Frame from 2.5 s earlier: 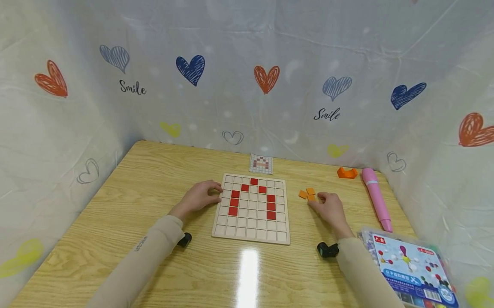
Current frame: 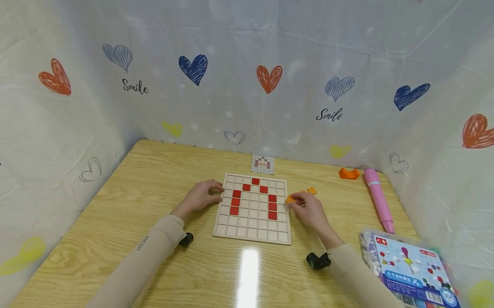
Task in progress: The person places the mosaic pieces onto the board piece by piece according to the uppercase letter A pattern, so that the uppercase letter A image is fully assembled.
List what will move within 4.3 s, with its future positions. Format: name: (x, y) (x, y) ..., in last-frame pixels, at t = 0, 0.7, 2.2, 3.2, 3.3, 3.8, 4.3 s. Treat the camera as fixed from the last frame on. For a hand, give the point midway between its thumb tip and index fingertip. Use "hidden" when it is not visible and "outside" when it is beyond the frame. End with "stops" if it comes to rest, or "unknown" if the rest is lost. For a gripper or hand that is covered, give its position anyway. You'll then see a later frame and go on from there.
orange square mosaic tile: (290, 200) (260, 202) (245, 203) stops
right hand: (288, 200) (258, 204) (243, 203) (272, 195) (286, 193) (316, 193) (313, 190)

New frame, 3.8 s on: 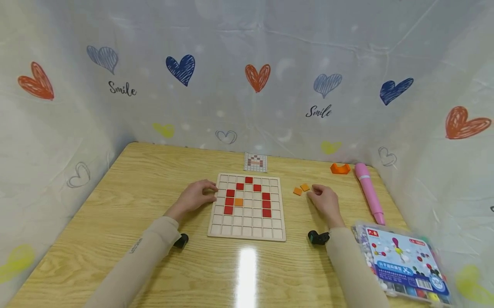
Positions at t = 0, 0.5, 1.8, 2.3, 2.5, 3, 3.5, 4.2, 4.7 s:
orange square mosaic tile: (305, 187) (305, 187) (302, 184) (286, 186) (275, 194) (259, 201) (250, 202) stops
right hand: (309, 189) (306, 187) (301, 185) (285, 188) (274, 195) (257, 202) (249, 202) stops

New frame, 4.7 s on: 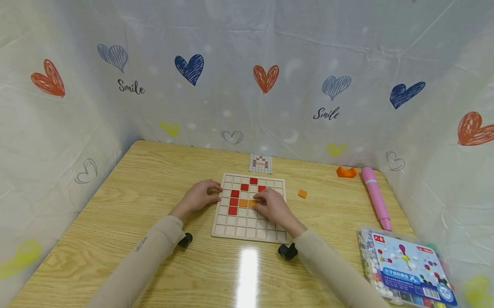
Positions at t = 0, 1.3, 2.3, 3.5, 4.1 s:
orange square mosaic tile: (303, 194) (302, 194) (302, 194) (271, 198) (263, 204)
right hand: (252, 203) (301, 193) (302, 195) (270, 200) (262, 204)

